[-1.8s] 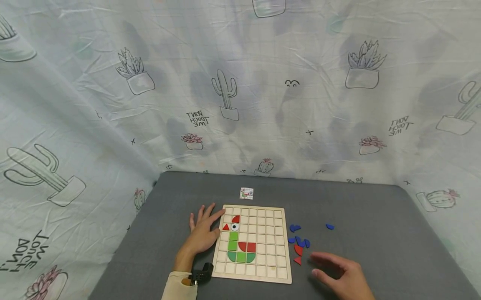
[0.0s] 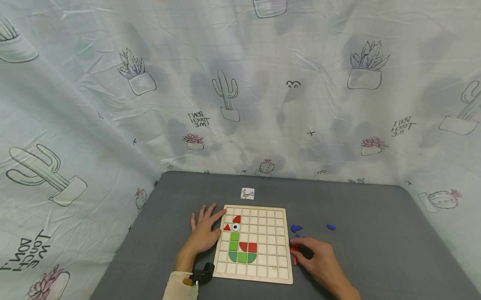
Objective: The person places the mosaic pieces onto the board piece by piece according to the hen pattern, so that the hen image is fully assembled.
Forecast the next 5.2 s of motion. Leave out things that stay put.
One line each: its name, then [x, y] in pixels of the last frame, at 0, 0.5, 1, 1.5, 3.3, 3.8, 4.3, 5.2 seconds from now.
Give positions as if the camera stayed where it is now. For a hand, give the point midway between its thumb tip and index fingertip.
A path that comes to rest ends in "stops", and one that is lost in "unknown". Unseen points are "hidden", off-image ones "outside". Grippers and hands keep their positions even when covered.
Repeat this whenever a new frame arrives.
red quarter-circle tile: [295, 248] [294, 248] [280, 248] [263, 248] stops
red triangle tile: [295, 261] [295, 261] [295, 261] [295, 261] [295, 261] [295, 261] [290, 257] [243, 266]
right hand: [291, 251] [288, 250] [273, 250] [256, 252] [290, 262] [290, 264] [284, 259] [237, 268]

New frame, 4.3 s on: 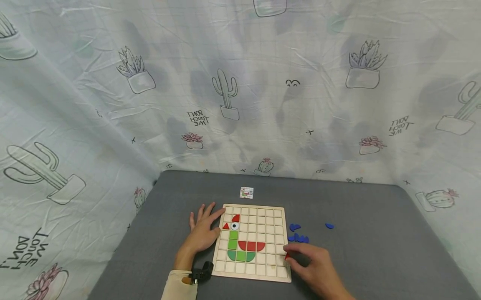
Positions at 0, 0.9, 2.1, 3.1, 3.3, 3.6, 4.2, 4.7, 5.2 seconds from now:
red triangle tile: [289, 256] [242, 265] [240, 269] stops
blue semicircle tile: [307, 239] [307, 239] [307, 239] [306, 240] [306, 240] [305, 242] [302, 240] [269, 238] [261, 237]
right hand: [283, 257] [236, 267] [245, 269] [298, 237] [302, 240] [304, 243] [298, 242] [266, 240] [255, 239]

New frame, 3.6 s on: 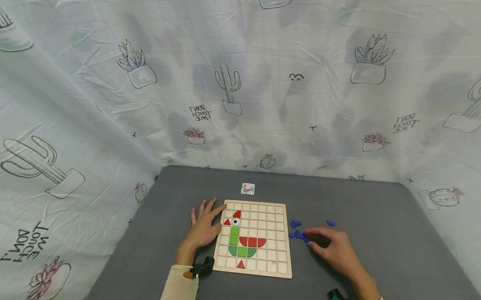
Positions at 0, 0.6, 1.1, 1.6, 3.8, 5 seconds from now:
blue semicircle tile: [306, 239] [303, 238] [270, 235] [262, 233] stops
blue semicircle tile: [301, 236] [301, 236] hidden hidden [296, 241] [275, 227]
right hand: [305, 240] [299, 239] [267, 237] [256, 235] [294, 243] [270, 230]

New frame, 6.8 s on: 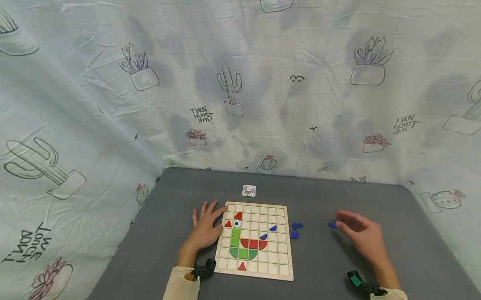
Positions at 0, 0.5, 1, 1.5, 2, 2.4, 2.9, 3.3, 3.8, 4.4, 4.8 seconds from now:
blue semicircle tile: [332, 225] [331, 224] [330, 224] [301, 232] [274, 238] stops
right hand: [337, 219] [333, 224] [329, 226] [301, 234] [270, 243] [266, 241] [268, 242] [281, 235] [298, 240] stops

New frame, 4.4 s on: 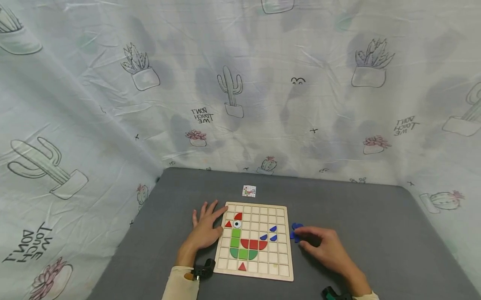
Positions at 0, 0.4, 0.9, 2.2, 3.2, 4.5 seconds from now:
blue semicircle tile: [297, 238] [297, 239] [297, 240] [287, 243] [274, 247] [274, 248]
right hand: [296, 240] [295, 240] [295, 242] [283, 246] [269, 253] [297, 227]

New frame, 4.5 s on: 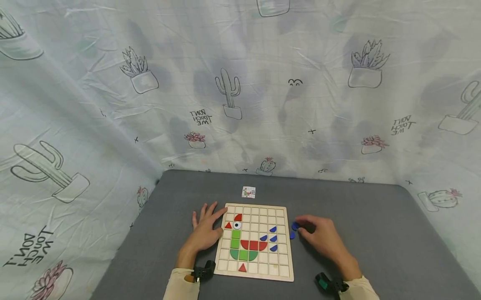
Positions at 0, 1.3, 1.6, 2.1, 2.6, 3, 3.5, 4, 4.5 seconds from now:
blue semicircle tile: [298, 225] [290, 224] [283, 229] stops
blue semicircle tile: [294, 227] [294, 227] [294, 227] [294, 227] [294, 227] [294, 227] [293, 225] [291, 229] [283, 238]
right hand: [296, 227] [287, 225] [279, 230] [277, 232] [290, 229] [294, 229] [290, 227] [288, 231] [279, 241]

